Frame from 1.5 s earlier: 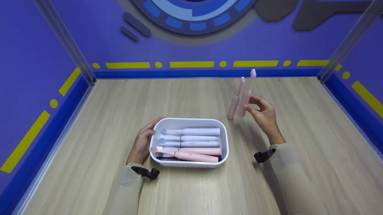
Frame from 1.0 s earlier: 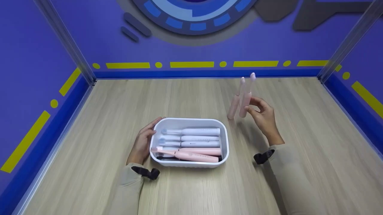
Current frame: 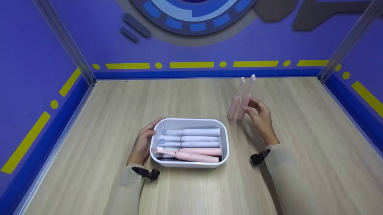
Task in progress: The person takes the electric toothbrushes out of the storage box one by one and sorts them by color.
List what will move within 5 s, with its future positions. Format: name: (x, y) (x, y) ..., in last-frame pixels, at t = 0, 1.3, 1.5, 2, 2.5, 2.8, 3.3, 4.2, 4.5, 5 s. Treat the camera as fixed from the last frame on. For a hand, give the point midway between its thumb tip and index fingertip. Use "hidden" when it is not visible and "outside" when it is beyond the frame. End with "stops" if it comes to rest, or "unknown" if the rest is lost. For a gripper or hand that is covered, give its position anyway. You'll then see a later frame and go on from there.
right hand: (247, 107) (245, 106) (246, 107) (246, 107) (246, 107) (248, 105) (255, 101) (251, 100) (235, 105) (210, 117)

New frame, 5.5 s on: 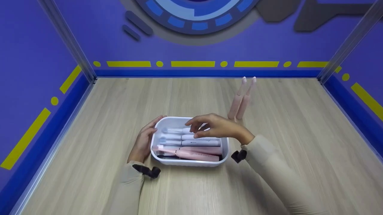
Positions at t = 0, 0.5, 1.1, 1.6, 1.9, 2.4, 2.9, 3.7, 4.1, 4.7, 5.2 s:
pink electric toothbrush: (188, 155) (188, 155) (188, 155) (188, 155) (188, 156) (188, 156) (189, 155) (191, 149) (192, 148) (196, 143) (199, 136)
right hand: (193, 134) (190, 144) (189, 150) (186, 154) (185, 157) (186, 157) (187, 157) (190, 152) (192, 149) (195, 144) (198, 137)

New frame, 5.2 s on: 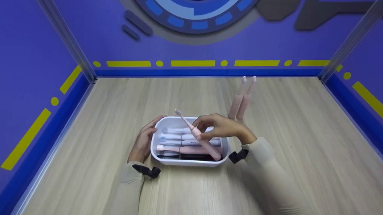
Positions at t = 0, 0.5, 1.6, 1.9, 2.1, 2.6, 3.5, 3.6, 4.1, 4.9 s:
pink electric toothbrush: (199, 136) (205, 128) (224, 107) (231, 104) (235, 102) (242, 101) (250, 104) (251, 104) (252, 105) (254, 103)
right hand: (198, 137) (204, 127) (227, 107) (234, 104) (238, 102) (245, 101) (253, 103) (253, 103) (255, 104) (257, 102)

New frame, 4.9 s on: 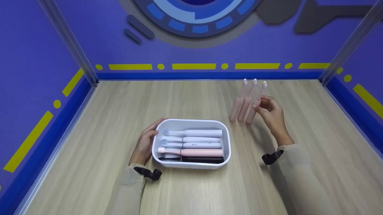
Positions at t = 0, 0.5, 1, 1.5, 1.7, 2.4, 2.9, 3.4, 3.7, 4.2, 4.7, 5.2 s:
right hand: (257, 104) (257, 104) (257, 103) (258, 102) (258, 103) (259, 104) (261, 105) (263, 106) (261, 107) (254, 108) (240, 114) (226, 119)

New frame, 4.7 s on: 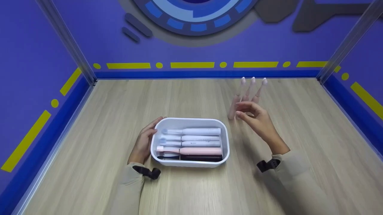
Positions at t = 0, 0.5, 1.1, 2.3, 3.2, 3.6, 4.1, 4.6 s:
right hand: (238, 112) (225, 118) (214, 127) (199, 143) (193, 149) (193, 151) (194, 152) (198, 153)

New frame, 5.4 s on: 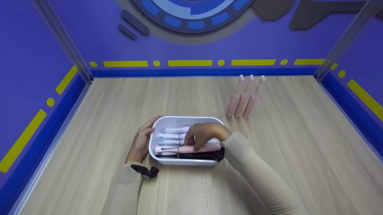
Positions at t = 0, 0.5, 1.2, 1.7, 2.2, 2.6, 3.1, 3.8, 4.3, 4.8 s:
pink electric toothbrush: (188, 149) (187, 146) (189, 142) (190, 140) (191, 134) (194, 129) (197, 123) (206, 112) (214, 104) (224, 100)
right hand: (195, 151) (195, 148) (195, 146) (196, 144) (196, 139) (198, 134) (200, 128) (207, 117) (216, 109) (225, 105)

